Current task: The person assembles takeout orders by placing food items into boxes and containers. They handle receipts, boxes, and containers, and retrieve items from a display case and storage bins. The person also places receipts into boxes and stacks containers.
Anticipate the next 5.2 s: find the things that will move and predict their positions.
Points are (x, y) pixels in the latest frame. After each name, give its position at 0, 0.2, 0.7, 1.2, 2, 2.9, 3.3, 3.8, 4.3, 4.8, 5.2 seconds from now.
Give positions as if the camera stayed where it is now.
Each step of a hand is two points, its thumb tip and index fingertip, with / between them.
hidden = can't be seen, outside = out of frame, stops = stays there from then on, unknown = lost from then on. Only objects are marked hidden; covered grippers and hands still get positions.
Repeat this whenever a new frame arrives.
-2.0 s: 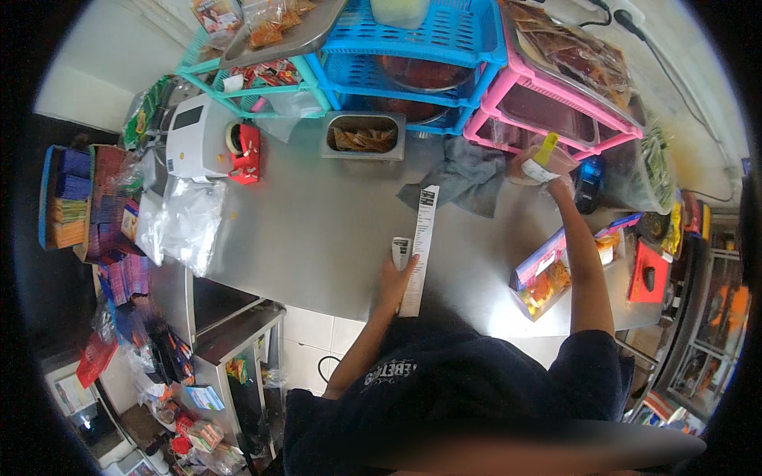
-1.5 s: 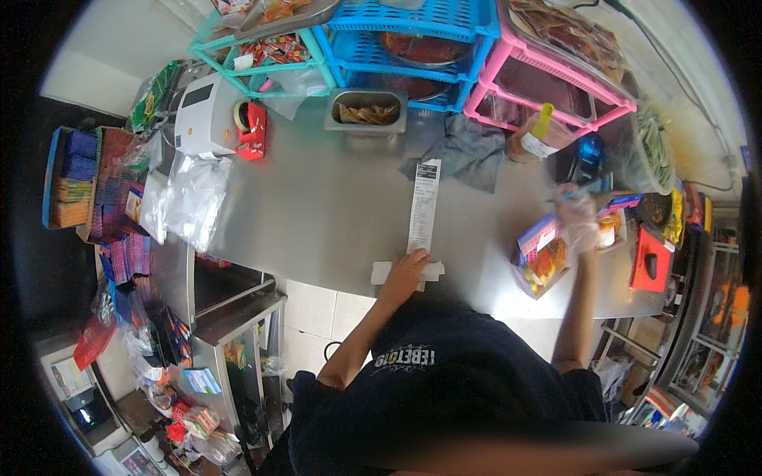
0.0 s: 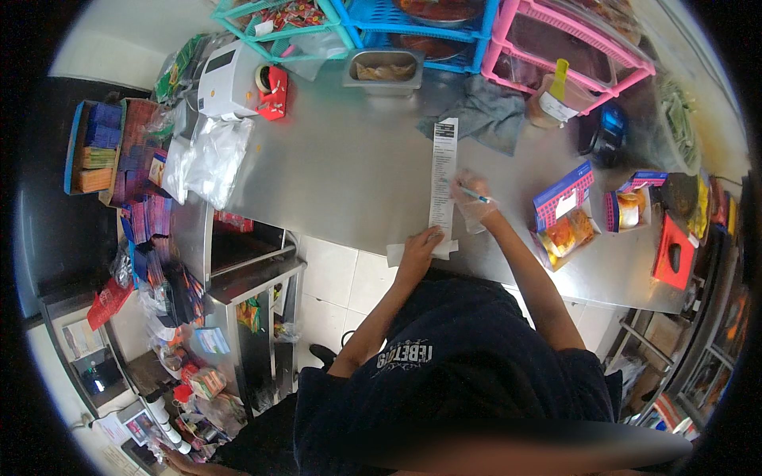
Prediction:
bunch of short order receipts: (417, 252) (416, 251) (410, 248) (397, 254) (415, 212) (466, 194) (523, 134) (442, 169) (472, 231) (475, 242) (478, 240)
blue pen: (473, 194) (476, 195) (470, 211) (471, 231) (481, 137) stops
printed takeout meal box: (566, 226) (566, 226) (566, 226) (566, 226) (563, 214) (515, 202) (520, 203) (522, 216) stops
left hand: (428, 252)/(442, 236) (427, 251)/(441, 235) (428, 244)/(438, 230) (429, 244)/(432, 237) (430, 209)/(441, 190) (468, 203)/(476, 185) (514, 144)/(524, 120) (467, 183)/(491, 171) (463, 229)/(489, 214) (475, 241)/(498, 222) (480, 240)/(497, 223)
right hand: (454, 185)/(455, 189) (452, 189)/(453, 191) (448, 203)/(450, 202) (449, 222)/(451, 221) (553, 257)/(550, 250) (548, 172)/(557, 159) (568, 180)/(568, 166) (555, 229)/(554, 211) (520, 228)/(517, 196) (520, 222)/(514, 184) (512, 223)/(512, 184)

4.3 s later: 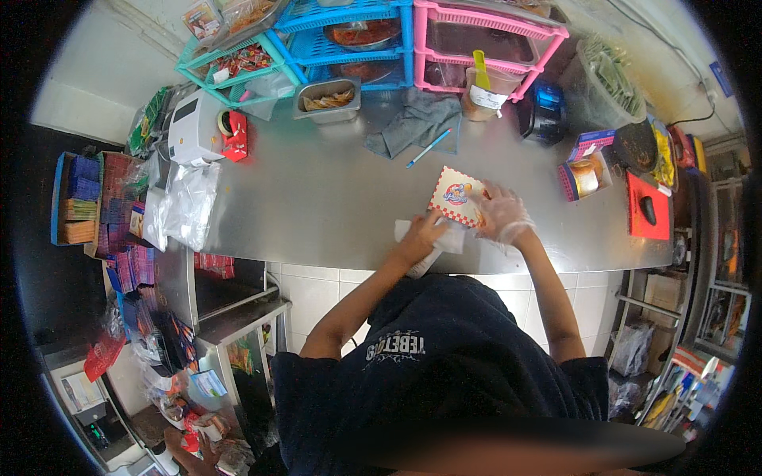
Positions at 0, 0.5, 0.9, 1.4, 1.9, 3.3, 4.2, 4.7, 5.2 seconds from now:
bunch of short order receipts: (438, 237) (444, 247) (446, 245) (428, 241) (389, 215) (416, 190) (437, 144) (442, 137) (396, 224)
printed takeout meal box: (586, 170) (586, 170) (586, 170) (586, 170) (586, 170) (489, 191) (470, 189) (471, 190) (469, 196)
left hand: (430, 237)/(451, 217) (444, 247)/(462, 224) (448, 245)/(462, 225) (436, 243)/(440, 222) (392, 221)/(385, 205) (430, 195)/(422, 195) (452, 154)/(436, 126) (435, 147)/(442, 123) (414, 222)/(424, 207)
right hand: (483, 223)/(474, 195) (481, 218)/(468, 184) (474, 220)/(466, 184) (470, 230)/(460, 190) (531, 180)/(548, 168) (526, 194)/(520, 201) (494, 142)/(491, 121) (528, 162)/(526, 145) (505, 234)/(499, 215)

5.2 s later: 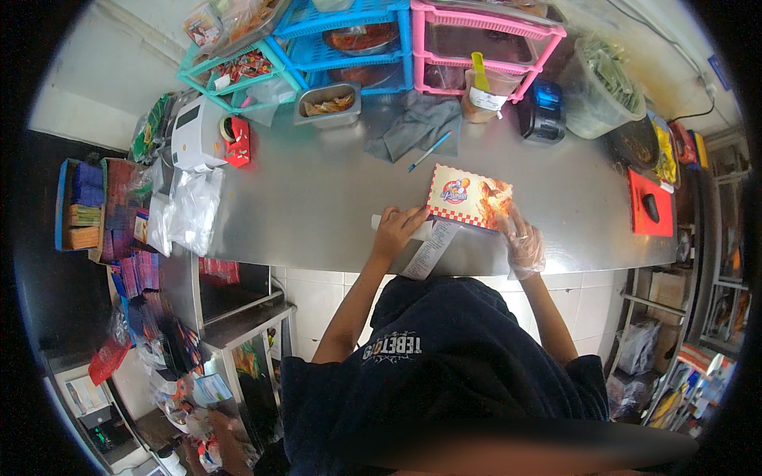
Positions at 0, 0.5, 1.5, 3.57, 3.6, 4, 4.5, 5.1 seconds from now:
bunch of short order receipts: (399, 227) (445, 248) (448, 249) (293, 201) (300, 196) (383, 163) (576, 235) (687, 361)
printed takeout meal box: (470, 198) (463, 194) (460, 197) (276, 186) stops
left hand: (416, 225)/(426, 210) (449, 247)/(464, 228) (454, 240)/(463, 229) (272, 192)/(292, 166) (281, 183)/(303, 161) (371, 145)/(403, 125) (574, 203)/(603, 203) (707, 335)/(697, 362)
right hand: (508, 235)/(501, 216) (474, 221)/(465, 181) (482, 230)/(458, 182) (345, 177)/(343, 180) (354, 170)/(350, 174) (429, 198)/(433, 196) (566, 284)/(564, 281) (631, 379)/(629, 377)

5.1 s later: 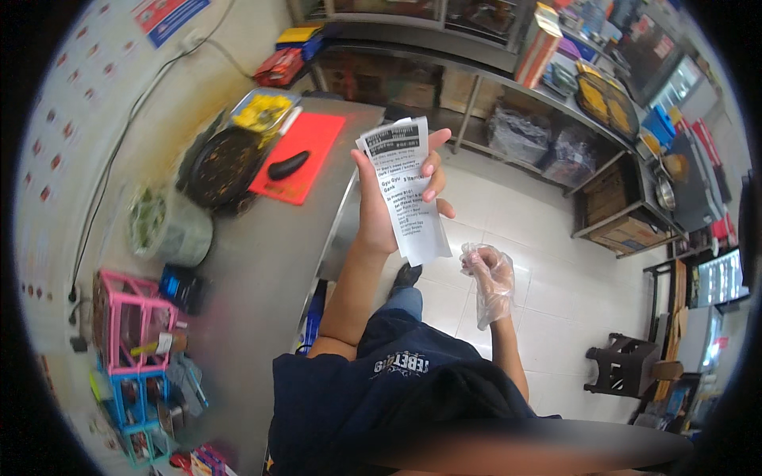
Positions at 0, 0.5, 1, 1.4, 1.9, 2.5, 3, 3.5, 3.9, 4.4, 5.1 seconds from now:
bunch of short order receipts: (407, 190) (494, 34) (527, 8) outside outside outside outside outside outside outside (525, 26)
stack of clear plastic containers: hidden hidden hidden hidden hidden outside outside outside outside outside (530, 29)
left hand: (342, 151)/(442, 133) (463, 8)/(512, 20) outside outside outside outside outside outside outside outside (548, 39)/(525, 13)
right hand: (473, 255)/(470, 256) (560, 99)/(559, 100) (584, 99)/(583, 101) (581, 16)/(578, 15) outside unknown

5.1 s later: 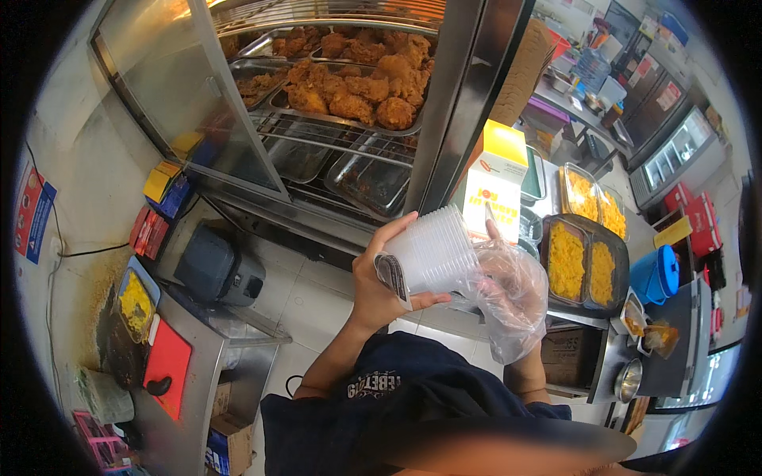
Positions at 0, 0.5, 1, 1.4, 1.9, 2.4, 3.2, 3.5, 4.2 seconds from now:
bunch of short order receipts: (391, 276) (378, 290) (393, 286) (397, 280) (399, 275) (401, 274) (404, 260) (399, 253) hidden
stack of clear plastic containers: (419, 256) (408, 265) (422, 260) (429, 256) (431, 252) (431, 250) (432, 240) (431, 232) hidden
stack of clear plastic containers: (456, 242) (453, 245) (467, 240) (478, 235) (481, 232) (481, 231) (483, 217) (495, 205) hidden
left hand: (450, 301)/(410, 216) (443, 309)/(393, 225) (457, 307)/(409, 220) (464, 304)/(417, 214) (466, 300)/(418, 210) (467, 296)/(418, 207) (465, 283)/(418, 200) (464, 277)/(413, 195) unknown
right hand: (466, 286)/(472, 268) (469, 291)/(472, 274) (482, 289)/(490, 269) (495, 282)/(500, 267) (498, 278)/(501, 265) (498, 277)/(501, 262) (481, 270)/(500, 241) (501, 249)/(524, 223) unknown

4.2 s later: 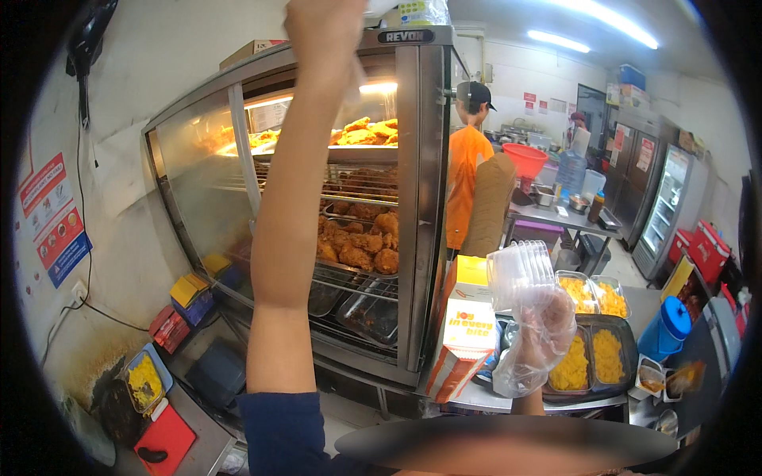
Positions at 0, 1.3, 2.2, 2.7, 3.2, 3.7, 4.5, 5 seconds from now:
bunch of short order receipts: (357, 69) (420, 3) (244, 312) (205, 307) (203, 305) (211, 303) stops
stack of clear plastic containers: (376, 7) hidden (269, 308) (222, 305) (220, 304) (228, 302) stops
stack of clear plastic containers: hidden (524, 300) (377, 1) (362, 7) stops
left hand: outside (436, 17)/(383, 0) (277, 326)/(255, 290) (226, 318)/(215, 289) (223, 314)/(213, 289) (231, 311)/(221, 290) stops

